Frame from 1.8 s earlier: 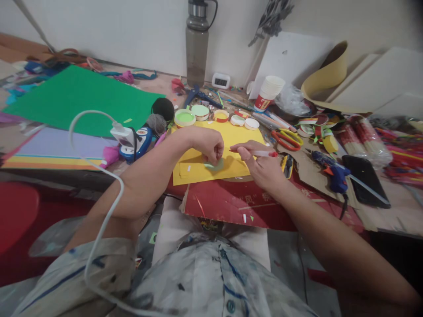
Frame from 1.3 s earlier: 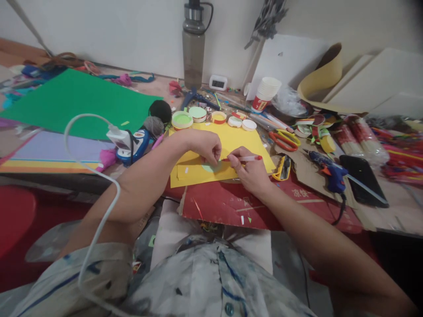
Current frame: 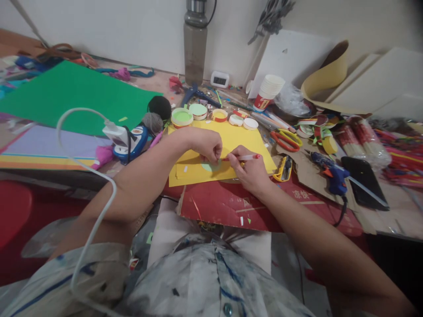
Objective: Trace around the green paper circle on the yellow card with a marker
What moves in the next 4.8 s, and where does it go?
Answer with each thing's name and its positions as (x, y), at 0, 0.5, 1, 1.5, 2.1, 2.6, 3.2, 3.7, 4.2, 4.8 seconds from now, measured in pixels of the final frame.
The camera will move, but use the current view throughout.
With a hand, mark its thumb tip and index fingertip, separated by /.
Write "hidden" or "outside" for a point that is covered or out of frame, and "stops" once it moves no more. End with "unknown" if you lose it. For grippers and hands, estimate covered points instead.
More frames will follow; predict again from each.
red and white marker: (241, 158) (242, 160) (243, 162) (242, 164) (240, 165) (236, 166) (236, 163) (223, 163) (222, 165) (230, 167)
right hand: (228, 154)/(229, 162) (229, 157)/(230, 165) (228, 159)/(231, 168) (227, 160)/(229, 170) (223, 163)/(227, 172) (221, 164)/(223, 172) (216, 162)/(219, 171) (206, 163)/(209, 170) (207, 164)/(209, 171) (213, 166)/(216, 174)

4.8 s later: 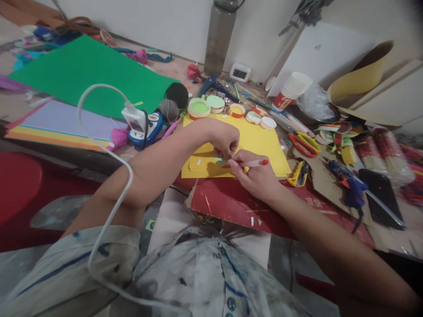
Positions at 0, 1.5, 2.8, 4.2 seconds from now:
red and white marker: (247, 164) (269, 150) (251, 152) (249, 155)
right hand: (229, 161)/(231, 169) (254, 142)/(248, 143) (246, 149)/(241, 141) (237, 155)/(238, 142)

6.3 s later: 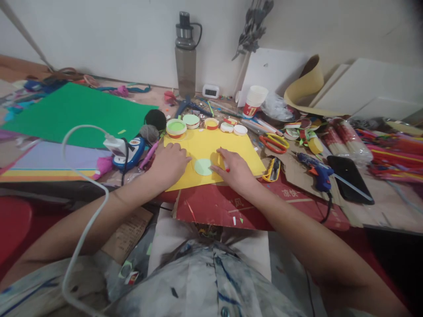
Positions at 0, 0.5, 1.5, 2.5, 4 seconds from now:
red and white marker: (224, 163) (223, 157) (222, 154) (226, 141) (226, 145)
green paper circle: (204, 166) (204, 166) (205, 161) (208, 151) (205, 151)
right hand: (212, 167)/(215, 152) (212, 161)/(218, 148) (215, 154)/(218, 145) (212, 141)/(214, 148) (213, 145)/(216, 151)

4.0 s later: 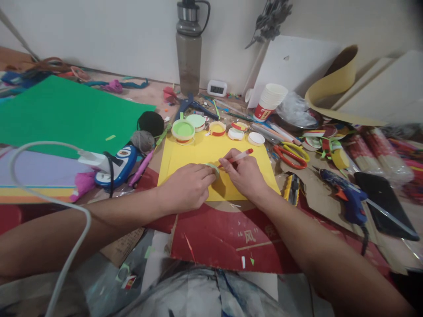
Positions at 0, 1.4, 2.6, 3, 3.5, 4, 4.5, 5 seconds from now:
red and white marker: (235, 158) (224, 145) (225, 150) (227, 150) (227, 151) (227, 151) (225, 152) (219, 153)
green paper circle: (211, 170) (207, 173) (206, 170) (206, 170) (205, 170) (205, 171) (205, 171) (201, 169)
left hand: (205, 185)/(214, 179) (209, 191)/(208, 187) stops
right hand: (219, 158)/(223, 166) (207, 146)/(213, 155) (210, 152)/(215, 159) (212, 151)/(217, 160) (211, 152)/(216, 160) (212, 152)/(218, 160) (208, 153)/(212, 161) (203, 155)/(208, 162)

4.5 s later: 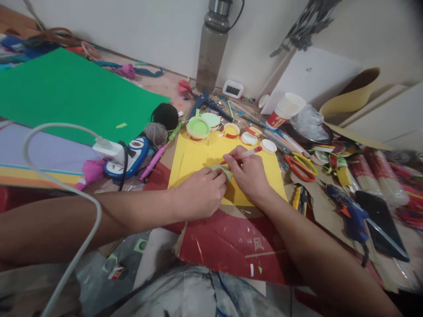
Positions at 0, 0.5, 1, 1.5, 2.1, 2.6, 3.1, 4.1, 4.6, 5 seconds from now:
red and white marker: (242, 156) (236, 156) (231, 156) (240, 151) (241, 153) (239, 154) (238, 154) (228, 158) (227, 156) (231, 156)
left hand: (221, 194)/(219, 189) (222, 195)/(221, 188) (222, 198)/(220, 189) (223, 197)/(220, 190) (225, 196)/(223, 186) (233, 200)/(224, 188) (250, 247)/(234, 190) (248, 252)/(234, 200) stops
right hand: (225, 154)/(227, 162) (219, 156)/(222, 163) (214, 157)/(218, 165) (222, 150)/(225, 159) (227, 148)/(228, 156) (226, 148)/(228, 156) (223, 150)/(226, 158) (208, 163)/(217, 171) (210, 158)/(217, 167) (212, 158)/(219, 166)

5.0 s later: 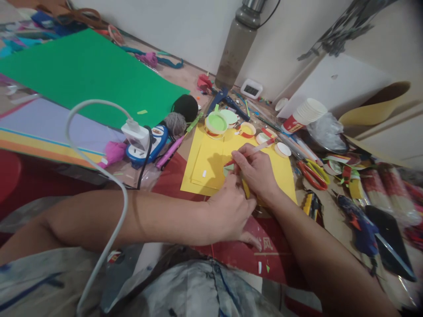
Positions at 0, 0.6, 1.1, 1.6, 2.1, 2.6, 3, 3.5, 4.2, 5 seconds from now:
red and white marker: (250, 152) (245, 157) (244, 155) (247, 151) (321, 144) (321, 171) (324, 169) (336, 168) (295, 171) (297, 172)
green paper circle: (229, 170) (228, 169) (228, 169) (229, 170) (237, 170) (239, 172) (254, 177) (270, 180) stops
left hand: (259, 246)/(245, 195) (259, 245)/(247, 193) (259, 244)/(248, 192) (259, 244)/(246, 194) (259, 206)/(244, 179) (236, 177)/(233, 172) (251, 192)/(247, 179) (267, 167)/(269, 168) (253, 156)/(257, 161) (251, 157)/(259, 166)
right hand: (231, 152)/(235, 162) (225, 158)/(231, 167) (226, 158)/(231, 167) (229, 151)/(234, 162) (301, 128)/(284, 141) (305, 157)/(292, 156) (312, 157)/(295, 156) (328, 154)/(308, 155) (279, 167)/(270, 168) (281, 166)/(272, 168)

